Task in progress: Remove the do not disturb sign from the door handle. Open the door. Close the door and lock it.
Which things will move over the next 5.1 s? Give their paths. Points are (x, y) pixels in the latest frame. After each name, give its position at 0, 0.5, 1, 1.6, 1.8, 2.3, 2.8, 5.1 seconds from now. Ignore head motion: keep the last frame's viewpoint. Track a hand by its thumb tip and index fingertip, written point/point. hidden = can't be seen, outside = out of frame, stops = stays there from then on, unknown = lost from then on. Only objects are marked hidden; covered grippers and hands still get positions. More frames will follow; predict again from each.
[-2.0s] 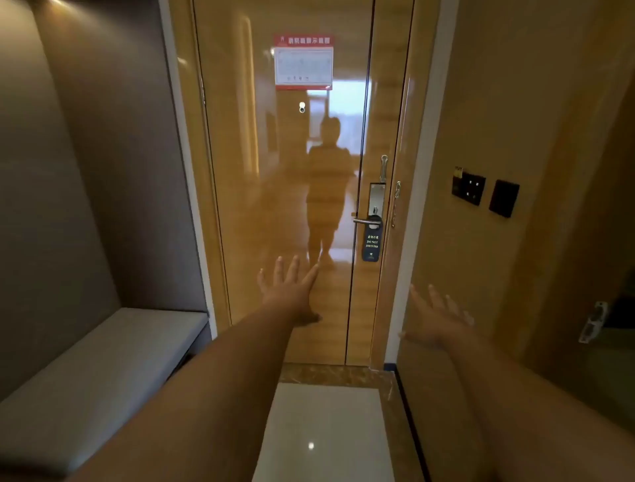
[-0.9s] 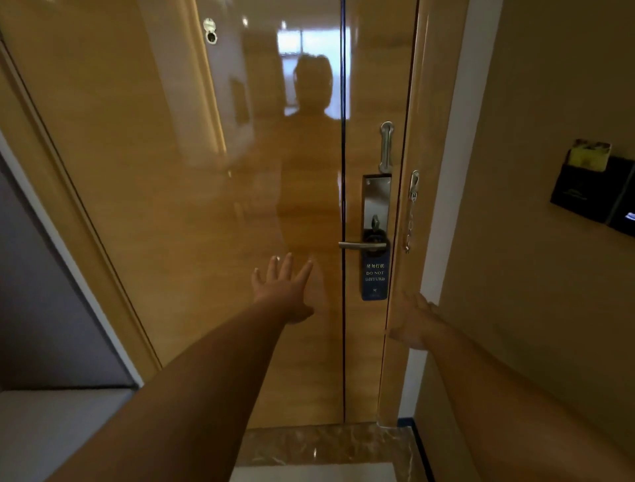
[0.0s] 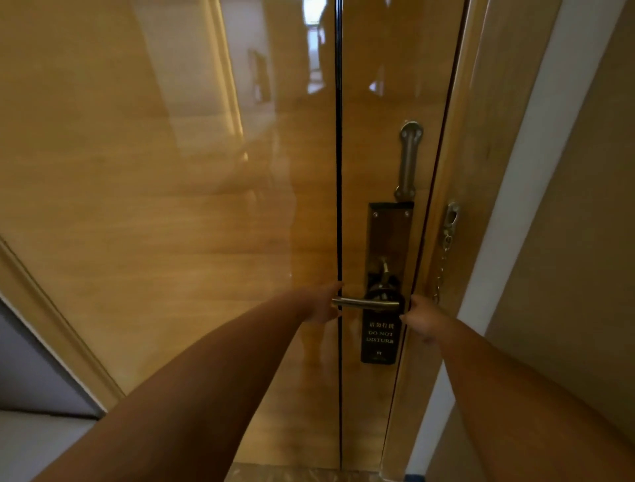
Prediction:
dark do not disturb sign: (381, 327) (391, 349) (331, 348) (412, 338) (459, 354) (474, 404) (506, 419) outside
glossy wooden door: (238, 219) (238, 219) (238, 219) (238, 219) (238, 219) (272, 241) (260, 241) outside
metal lever door handle: (365, 303) (365, 303) (365, 303) (360, 302) (378, 302) (384, 308) (385, 332) hidden
left hand: (338, 310)/(340, 280) (348, 294)/(342, 298) (300, 296)/(308, 288) (369, 289)/(365, 296) (391, 291)/(377, 313) (382, 293)/(381, 320) (383, 313)/(379, 343) unknown
right hand: (397, 314)/(398, 303) (401, 305)/(404, 307) (341, 304)/(343, 307) (377, 284)/(373, 304) (427, 303)/(427, 325) (428, 323)/(424, 339) (478, 309)/(465, 335) outside

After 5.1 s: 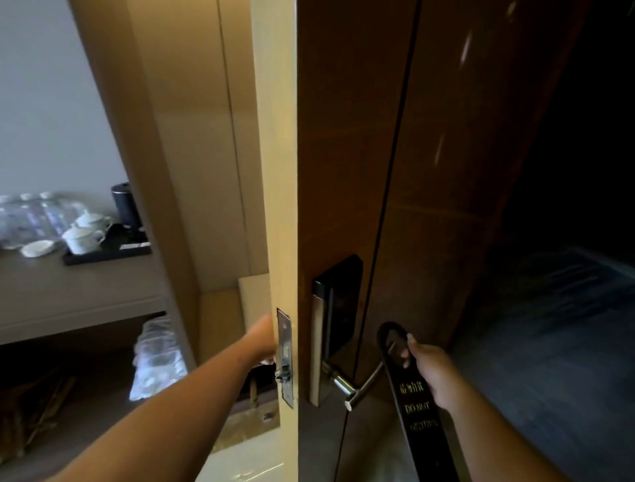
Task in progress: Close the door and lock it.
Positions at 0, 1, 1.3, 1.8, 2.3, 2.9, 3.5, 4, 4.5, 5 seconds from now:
dark do not disturb sign: (417, 407) (287, 399) (299, 384) (300, 384) (300, 384) hidden hidden hidden hidden hidden
glossy wooden door: (382, 209) (345, 220) (344, 225) (365, 229) (431, 244) outside outside outside outside outside
metal lever door handle: hidden (245, 331) (262, 332) (295, 334) (331, 336) (331, 336) outside outside outside outside
left hand: (278, 343)/(282, 327) (243, 302)/(248, 318) (239, 300)/(244, 316) (245, 319)/(247, 335) (331, 390)/(327, 405) outside outside outside outside outside
right hand: (407, 336)/(403, 361) (301, 370)/(307, 365) (299, 356)/(305, 351) (344, 360)/(344, 351) (431, 361)/(430, 352) outside outside outside outside outside

